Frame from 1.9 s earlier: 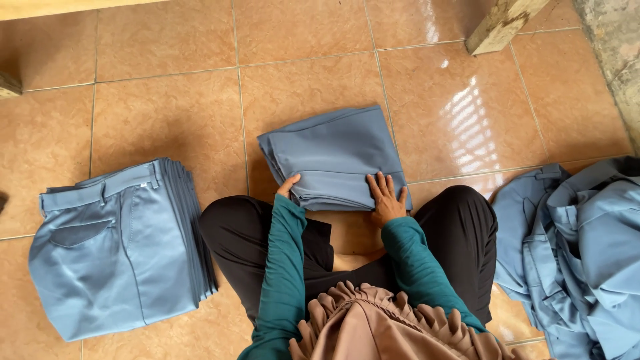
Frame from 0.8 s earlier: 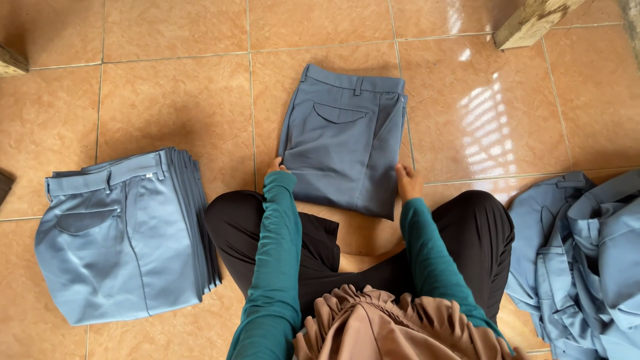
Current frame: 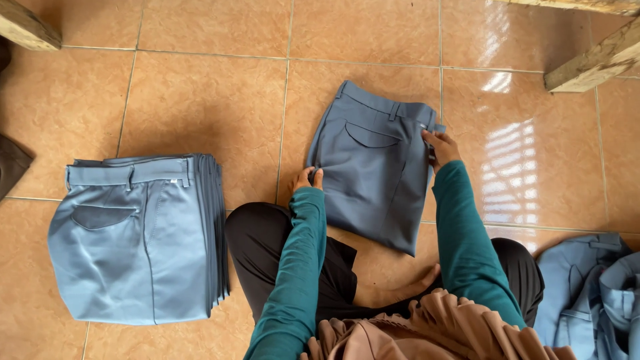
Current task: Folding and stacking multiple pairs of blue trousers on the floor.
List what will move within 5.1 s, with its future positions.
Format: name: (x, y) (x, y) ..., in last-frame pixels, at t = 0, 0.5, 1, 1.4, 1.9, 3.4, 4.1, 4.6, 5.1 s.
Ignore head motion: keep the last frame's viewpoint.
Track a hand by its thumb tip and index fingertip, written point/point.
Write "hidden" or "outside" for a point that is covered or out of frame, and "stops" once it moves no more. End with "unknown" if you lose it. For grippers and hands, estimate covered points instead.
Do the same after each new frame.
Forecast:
blue trousers: (372, 165) (377, 164) (380, 166) (380, 163) (381, 170) (385, 172) (182, 181) (146, 239) (134, 254)
left hand: (321, 170)/(313, 168) (316, 175)/(304, 172) (314, 172)/(308, 170) (314, 174)/(309, 175) (321, 183)/(303, 171) (344, 169)/(325, 165) (128, 170)/(107, 163) (107, 241)/(82, 248) (105, 232)/(47, 233)
right hand: (423, 130)/(430, 133) (453, 147)/(459, 148) (443, 159)/(448, 158) (430, 216)/(436, 211) (419, 231)/(436, 213) (414, 185)/(425, 180) (230, 195)/(242, 160) (179, 267)/(196, 224) (201, 228)/(207, 195)

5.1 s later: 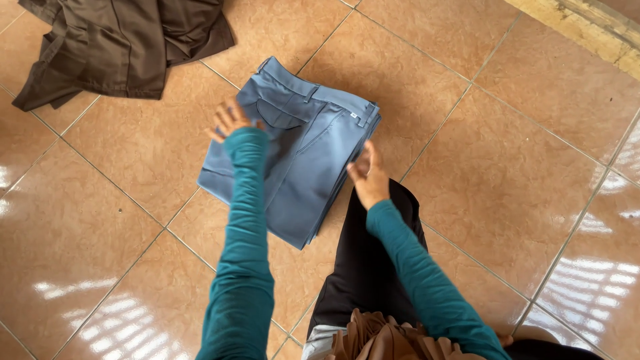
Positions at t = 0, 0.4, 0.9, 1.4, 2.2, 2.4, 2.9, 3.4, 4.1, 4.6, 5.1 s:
left hand: (263, 125)/(232, 99) (348, 135)/(335, 114) (352, 138)/(338, 115) (405, 145)/(403, 117) (475, 192)/(475, 166) (483, 203)/(483, 177) (546, 258)/(553, 234) (590, 311)/(599, 288) outside outside (604, 349)/(599, 339)
right hand: (348, 166)/(366, 145) (354, 138)/(357, 115) (357, 141)/(360, 117) (410, 148)/(420, 124) (476, 195)/(495, 178) (484, 205)/(503, 189) (549, 261)/(573, 252) (600, 314)/(627, 312) outside outside outside

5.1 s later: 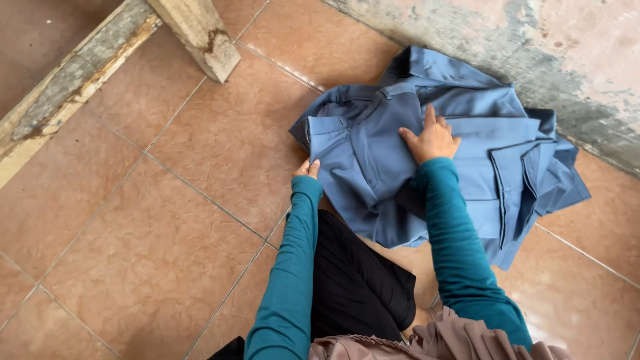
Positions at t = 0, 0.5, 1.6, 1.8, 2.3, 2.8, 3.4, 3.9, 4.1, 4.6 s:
blue trousers: (420, 170) (383, 162) (238, 202) (195, 234) (149, 265) (102, 327) (74, 341) (67, 347) (68, 351) (62, 356)
left hand: (316, 157)/(313, 154) (250, 166)/(261, 165) (149, 290)/(165, 304) (111, 342)/outside (212, 257)/(191, 250) (122, 349)/(104, 338) (173, 273)/(143, 271) (192, 277)/(172, 267) (175, 300)/(156, 290) (172, 301)/(153, 292)
right hand: (400, 131)/(423, 109) (274, 185)/(278, 174) (195, 273)/(183, 257) (195, 278)/(183, 278) (229, 243)/(221, 228) (208, 301)/(187, 300) (263, 188)/(257, 161) (266, 216)/(245, 181) (272, 201)/(258, 163) (222, 246)/(192, 243)

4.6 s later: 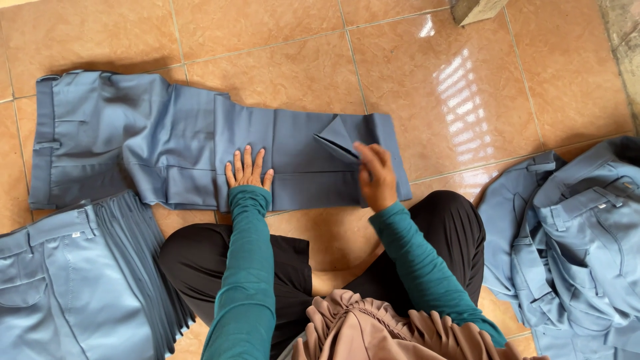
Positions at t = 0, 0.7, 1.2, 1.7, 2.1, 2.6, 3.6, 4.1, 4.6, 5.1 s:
blue trousers: (220, 150) (222, 152) (250, 155) (292, 162) (233, 151) (240, 142) (251, 143) (248, 142) (253, 142) (249, 151)
left hand: (271, 171)/(262, 151) (282, 171)/(271, 151) (319, 184)/(308, 164) (381, 231)/(377, 207) (376, 234)/(372, 235) (268, 168)/(253, 155) (318, 168)/(314, 148) (295, 152)/(283, 132) (300, 170)/(288, 152) (299, 195)/(278, 175)
right hand: (368, 167)/(358, 146) (393, 168)/(415, 161) (444, 172)/(448, 161) (505, 155)/(506, 140) (311, 151)/(313, 138) (386, 173)/(393, 162) (348, 166)/(351, 148) (376, 146)/(390, 130) (373, 164)/(385, 148) (378, 187)/(388, 176)

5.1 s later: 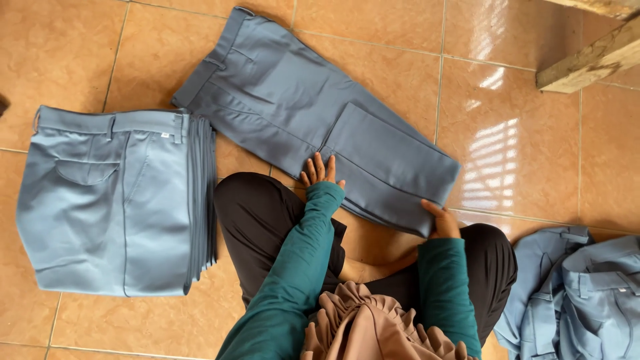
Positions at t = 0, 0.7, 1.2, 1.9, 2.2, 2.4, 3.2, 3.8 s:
blue trousers: (315, 125) (391, 145) (375, 138) (403, 143) (398, 144) (399, 144) (397, 148) (397, 149)
left hand: (344, 181)/(332, 157) (398, 219)/(386, 209) (411, 218)/(399, 210) (346, 159)/(336, 164) (327, 163)/(323, 165) (340, 159)/(329, 140) (343, 154)/(334, 134) (343, 152)/(335, 134)
right hand: (422, 199)/(432, 194) (464, 142)/(486, 121) (393, 184)/(403, 164) (430, 185)/(435, 164) (423, 183)/(431, 168) (411, 180)/(421, 165) (380, 160)/(391, 143) (405, 170)/(423, 154)

